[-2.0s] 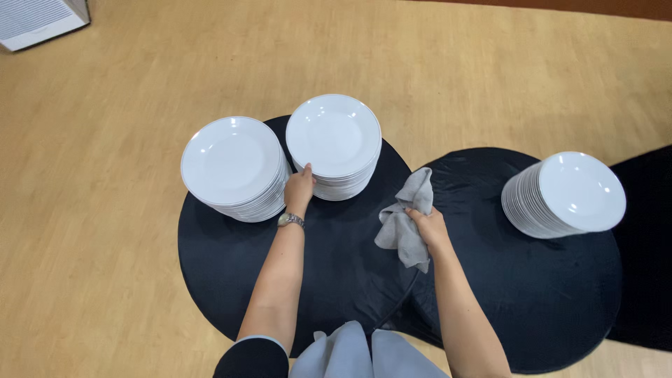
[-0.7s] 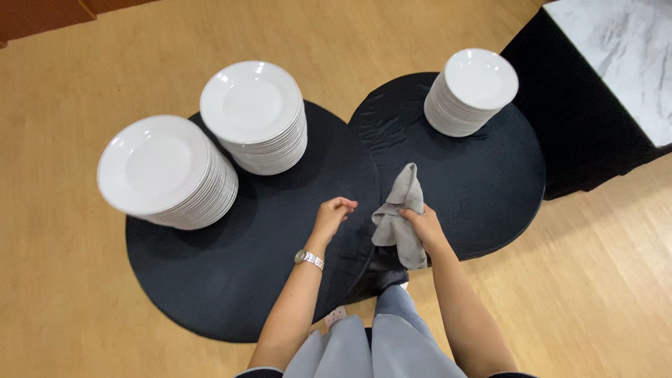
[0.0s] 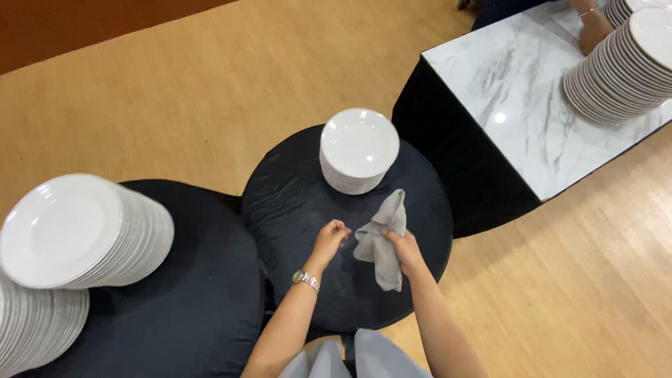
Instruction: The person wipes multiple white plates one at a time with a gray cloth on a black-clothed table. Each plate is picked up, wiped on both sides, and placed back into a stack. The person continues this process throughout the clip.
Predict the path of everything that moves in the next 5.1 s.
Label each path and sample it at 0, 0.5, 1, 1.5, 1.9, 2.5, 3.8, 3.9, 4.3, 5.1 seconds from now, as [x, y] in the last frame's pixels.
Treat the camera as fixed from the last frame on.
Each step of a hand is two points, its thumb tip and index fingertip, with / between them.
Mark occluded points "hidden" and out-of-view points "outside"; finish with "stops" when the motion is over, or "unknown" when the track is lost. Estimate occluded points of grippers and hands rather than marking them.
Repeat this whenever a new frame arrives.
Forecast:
gray cloth: [382, 238] [421, 194] [439, 216] [439, 220] [475, 216] [406, 215] [443, 346] [452, 345] outside outside
white plate: [360, 143] [360, 143] [376, 127] [371, 134] [372, 138] [419, 259] outside outside outside outside
left hand: [349, 229]/[346, 230] [349, 180]/[338, 179] [346, 163]/[338, 169] [330, 162]/[325, 164] [328, 159]/[322, 154] [355, 235]/[361, 222] [358, 354]/[364, 327] [365, 360]/[371, 332] outside/[407, 359] outside
right hand: [384, 232]/[386, 225] [424, 183]/[424, 181] [444, 204]/[443, 204] [447, 209]/[445, 209] [475, 210]/[479, 204] [368, 220]/[364, 187] [442, 313]/[460, 287] [465, 325]/[487, 301] outside/[484, 374] outside

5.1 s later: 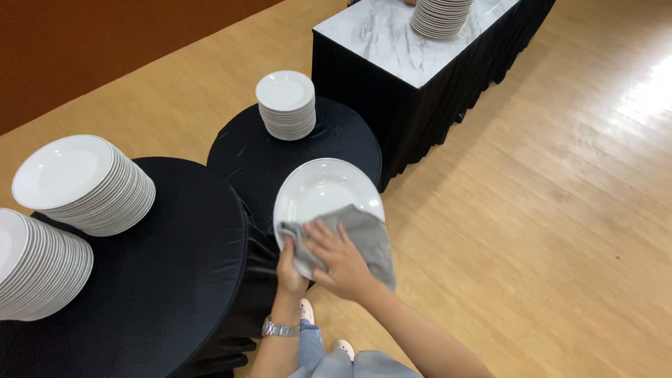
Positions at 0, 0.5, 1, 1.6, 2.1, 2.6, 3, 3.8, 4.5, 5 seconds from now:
gray cloth: [344, 242] [379, 211] [294, 174] [256, 226] [267, 218] [266, 235] [251, 199] [268, 194] [163, 265] [173, 273]
white plate: [329, 218] [316, 219] [284, 222] [230, 178] [221, 183] [204, 216] [209, 211] [209, 200] [181, 252] [142, 313]
left hand: [284, 236]/[304, 223] [283, 239]/[295, 227] [250, 244]/[262, 221] [230, 233]/[239, 221] [174, 208]/[164, 194] [190, 255]/[205, 238] [186, 221]/[200, 220] [151, 212]/[175, 204] [139, 279]/[159, 272] [101, 350]/[121, 333]
right hand: [317, 271]/[302, 240] [376, 199]/[375, 188] [259, 170]/[256, 147] [251, 202]/[267, 192] [260, 198]/[277, 182] [253, 212]/[261, 201] [249, 170]/[258, 166] [253, 193]/[261, 182] [174, 312]/[129, 295] [158, 263]/[164, 253]

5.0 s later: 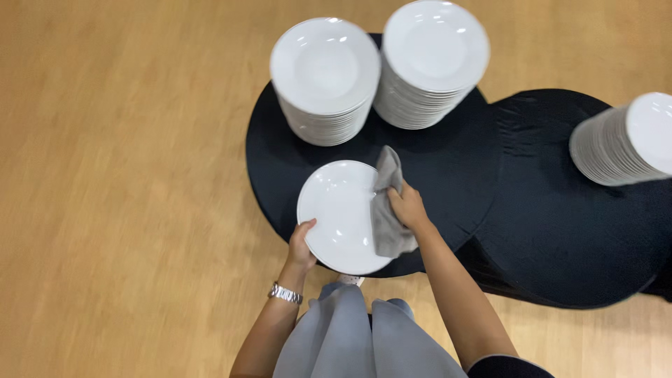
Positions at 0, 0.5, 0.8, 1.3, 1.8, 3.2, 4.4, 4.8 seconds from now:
gray cloth: [388, 205] [369, 224] [358, 226] [395, 237] [421, 236] [594, 268] outside outside
white plate: [350, 217] [324, 196] [319, 192] [316, 195] [322, 188] hidden hidden hidden
white plate: [655, 132] [655, 132] [655, 132] [655, 132] [655, 132] [607, 129] [636, 136] outside
left hand: [312, 220]/[325, 214] [300, 212]/[301, 212] [297, 222]/[297, 218] [284, 216]/[283, 212] [286, 202]/[268, 191] [548, 142]/[529, 134] [568, 133]/[554, 123] [644, 204]/[645, 207]
right hand: [389, 189]/[392, 179] [374, 204]/[379, 196] [364, 204]/[368, 196] [401, 217]/[408, 213] [436, 220]/[433, 217] [625, 271]/[605, 265] outside outside

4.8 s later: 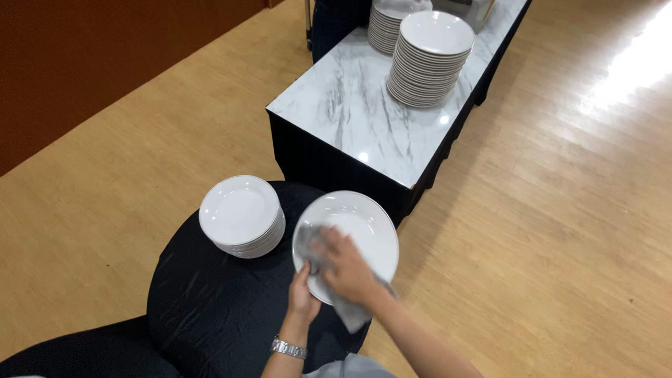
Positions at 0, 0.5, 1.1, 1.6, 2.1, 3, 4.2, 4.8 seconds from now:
gray cloth: [341, 275] [348, 310] outside outside outside outside outside outside
white plate: [345, 248] [305, 376] outside outside outside outside outside outside
left hand: [305, 261]/[317, 250] [258, 355]/[271, 327] outside outside outside outside outside outside
right hand: [325, 268]/[313, 235] [337, 300]/[334, 264] outside outside/[190, 374] outside outside outside outside

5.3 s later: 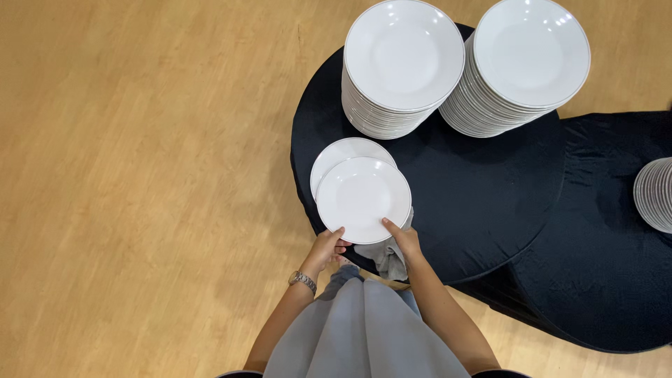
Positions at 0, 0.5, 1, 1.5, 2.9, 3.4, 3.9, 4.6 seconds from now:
gray cloth: [386, 257] [413, 239] [423, 235] [427, 240] [509, 301] [565, 341] [598, 322] [606, 317]
white plate: [363, 201] [355, 195] [350, 191] [348, 189] [336, 164] stops
left hand: [342, 229]/[343, 237] [334, 224]/[337, 231] [333, 221]/[336, 229] [329, 218]/[331, 233] [457, 247]/[456, 248] [539, 289]/[543, 282] [601, 211]/[594, 208] [621, 190]/[605, 203]
right hand: [384, 221]/[393, 225] [410, 217]/[417, 221] [424, 216]/[428, 222] [430, 219]/[431, 226] [536, 300]/[525, 290] [597, 347]/[583, 335] [628, 327]/[611, 317] [632, 322]/[619, 313]

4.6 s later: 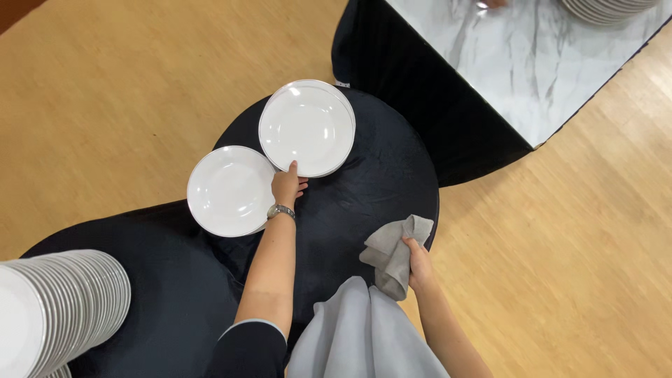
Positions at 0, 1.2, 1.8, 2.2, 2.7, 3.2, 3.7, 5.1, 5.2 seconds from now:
gray cloth: [394, 253] [393, 202] [299, 355] outside outside outside outside outside outside
white plate: [307, 129] [374, 273] outside outside outside outside outside outside outside
left hand: [292, 162]/[301, 176] [308, 278]/[311, 249] outside outside outside outside outside outside outside
right hand: [406, 238]/[400, 234] [345, 197]/[335, 166] [300, 377]/outside outside outside outside outside outside outside

